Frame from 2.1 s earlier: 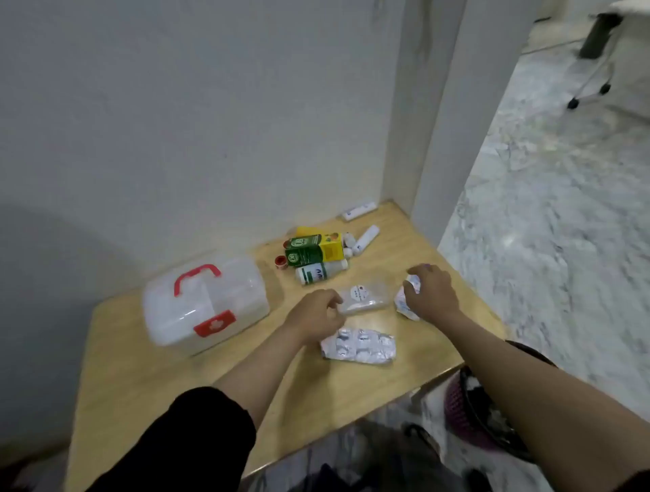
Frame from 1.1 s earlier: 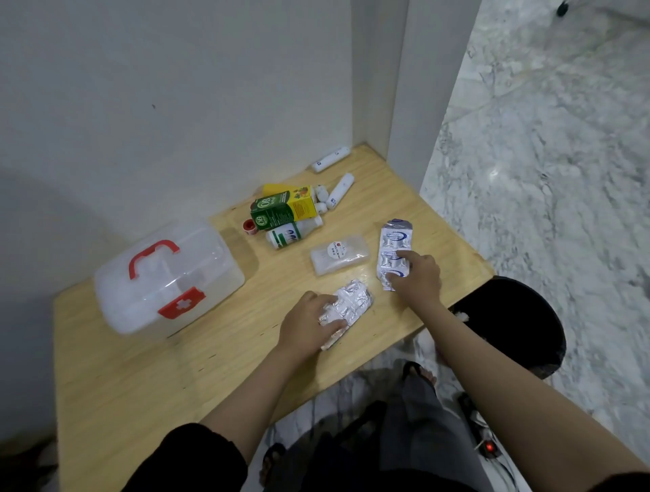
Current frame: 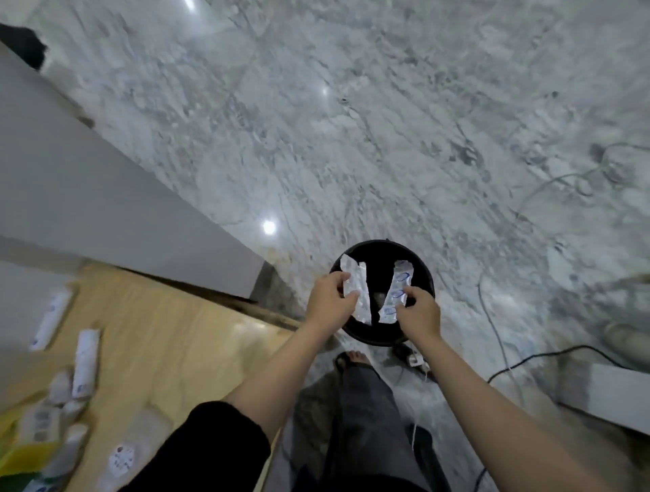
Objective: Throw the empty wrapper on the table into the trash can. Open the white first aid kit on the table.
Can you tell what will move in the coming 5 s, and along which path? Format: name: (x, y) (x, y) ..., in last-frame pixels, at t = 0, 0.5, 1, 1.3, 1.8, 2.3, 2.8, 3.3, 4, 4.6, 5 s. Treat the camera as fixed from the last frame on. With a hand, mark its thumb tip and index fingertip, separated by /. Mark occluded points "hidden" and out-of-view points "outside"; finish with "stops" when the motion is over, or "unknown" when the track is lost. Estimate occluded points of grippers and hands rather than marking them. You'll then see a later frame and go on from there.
silver blister pack: (356, 288) (364, 266) hidden hidden hidden hidden hidden hidden hidden hidden hidden
foil blister pack with blue print: (396, 291) (373, 273) hidden hidden hidden hidden hidden hidden hidden hidden hidden
left hand: (358, 289)/(347, 272) (354, 273)/(335, 258) (213, 323)/(196, 299) outside outside outside outside outside outside outside outside
right hand: (402, 303)/(402, 289) (385, 269)/(391, 261) (259, 283)/(262, 263) (70, 474)/(65, 441) outside outside outside outside outside outside outside

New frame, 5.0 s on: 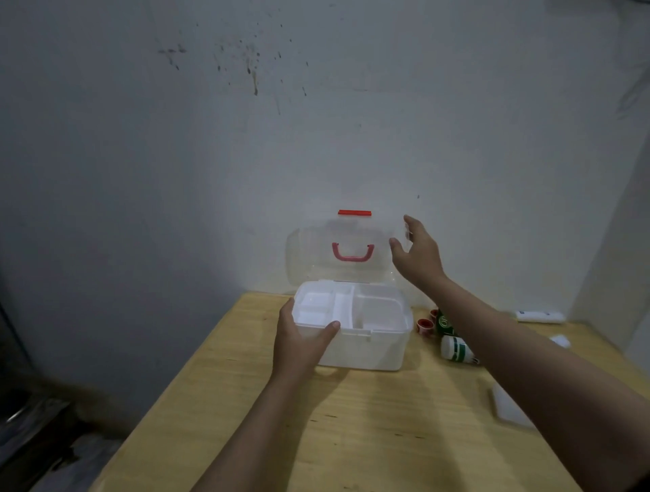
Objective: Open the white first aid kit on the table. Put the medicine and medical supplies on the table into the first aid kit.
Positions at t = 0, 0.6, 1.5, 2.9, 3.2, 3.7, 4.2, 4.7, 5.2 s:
green and yellow medicine box: (445, 325) (445, 325) (420, 288) (360, 317) stops
white bottle with green label: (462, 351) (462, 351) (462, 351) (462, 351) (462, 351) (473, 357) (467, 348) (415, 302) (363, 313)
right hand: (390, 240)/(404, 217) (489, 307)/(492, 288) (441, 294)/(436, 271) (407, 292)/(406, 277) (488, 345)/(483, 325) (497, 361)/(490, 347) (492, 354)/(488, 343) (438, 295)/(434, 283) (362, 310)/(359, 299)

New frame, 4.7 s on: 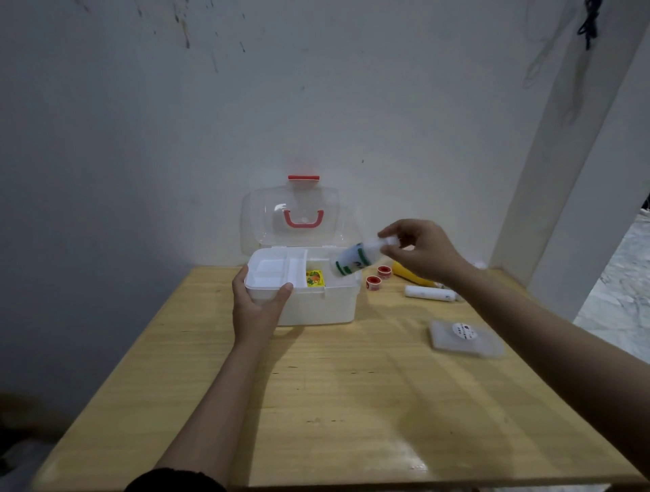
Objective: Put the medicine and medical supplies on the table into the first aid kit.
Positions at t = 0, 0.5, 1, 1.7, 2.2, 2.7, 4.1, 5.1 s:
white bottle with green label: (363, 256) (317, 272) stops
yellow bottle with white cap: (412, 274) (412, 274) (412, 274) (414, 262) (359, 252) (338, 278) stops
clear packet with round label: (466, 339) (466, 339) (466, 339) (466, 339) (466, 339) (466, 339) (438, 268) (315, 258)
left hand: (289, 284)/(250, 266) (289, 284)/(251, 265) (288, 285)/(250, 265) (287, 286)/(250, 265) (289, 283)/(249, 264) (293, 272)/(260, 248) (293, 279)/(257, 259) (293, 281)/(261, 263)
right hand: (382, 247)/(379, 237) (315, 269)/(312, 259) (424, 265)/(421, 259) (431, 260)/(426, 254) (379, 237)/(373, 224) (341, 274)/(333, 263) (451, 286)/(450, 270) (320, 270)/(325, 258)

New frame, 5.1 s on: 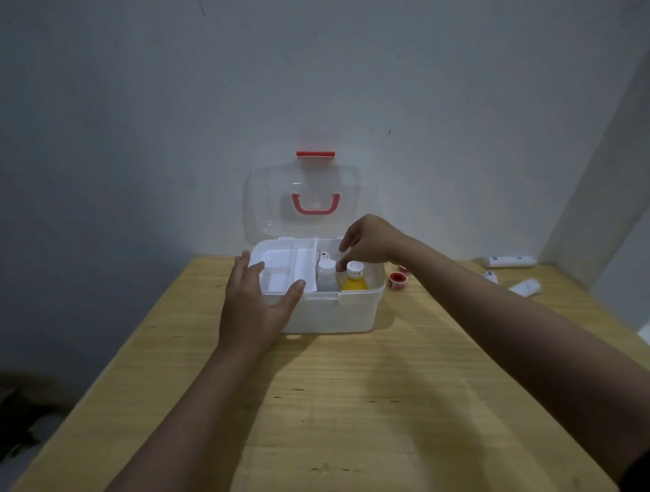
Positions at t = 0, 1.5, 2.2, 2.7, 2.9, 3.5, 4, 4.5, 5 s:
long white gauze roll: (480, 303) (480, 303) (469, 298) (406, 228) (328, 237) (302, 264) stops
right hand: (334, 268)/(340, 253) (461, 273)/(460, 268) (480, 299)/(474, 294) (417, 229)/(411, 223) (342, 229)/(332, 222) (312, 248)/(298, 250) (345, 233)/(327, 222) (520, 300)/(511, 281) (519, 296)/(519, 286)

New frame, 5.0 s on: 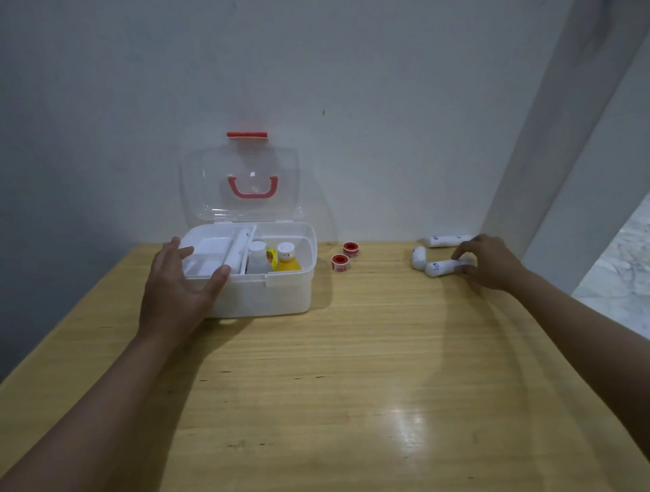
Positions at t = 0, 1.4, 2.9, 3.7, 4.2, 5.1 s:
long white gauze roll: (449, 267) (445, 255) hidden (308, 243) stops
long white gauze roll: (449, 241) (437, 243) hidden (304, 232) stops
pair of red tape rolls: (345, 257) (345, 257) (345, 257) (345, 258) (345, 257) (228, 214)
left hand: (226, 268)/(192, 245) (226, 268)/(195, 245) (226, 267)/(196, 245) (228, 268)/(196, 245) (227, 267)/(195, 247) (223, 263)/(176, 230)
right hand: (454, 273)/(455, 264) (443, 265)/(448, 252) (296, 245)/(292, 219) (334, 263)/(336, 257) (335, 262)/(341, 258) (213, 218)/(223, 212)

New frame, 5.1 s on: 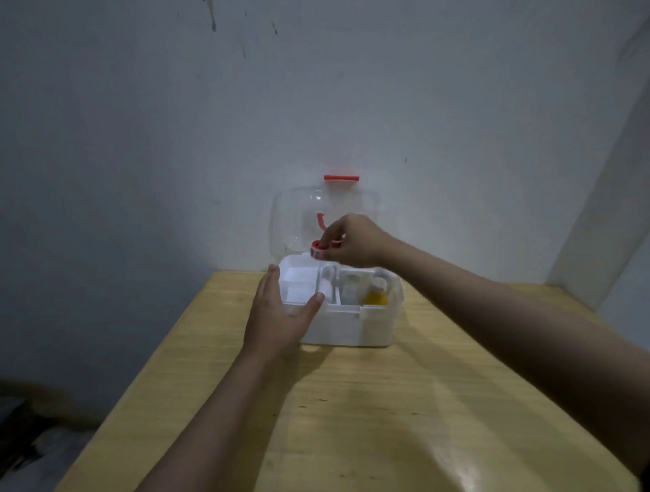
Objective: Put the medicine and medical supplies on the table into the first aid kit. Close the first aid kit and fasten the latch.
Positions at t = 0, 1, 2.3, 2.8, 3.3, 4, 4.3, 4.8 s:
pair of red tape rolls: (325, 249) (299, 270) stops
short white gauze roll: (440, 288) (440, 288) (320, 264) (290, 289) (290, 289) (290, 289) hidden hidden
left hand: (321, 294)/(275, 261) (320, 297)/(277, 266) (322, 298)/(281, 266) (320, 299)/(279, 268) (322, 300)/(278, 267) (301, 285)/(256, 254) (303, 284)/(295, 263) (305, 287)/(299, 269)
right hand: (314, 252)/(318, 247) (414, 256)/(416, 255) (334, 265)/(330, 257) (325, 245)/(321, 236) (363, 198)/(372, 175) (361, 281)/(369, 261) (364, 265)/(364, 257) (339, 304)/(347, 271)

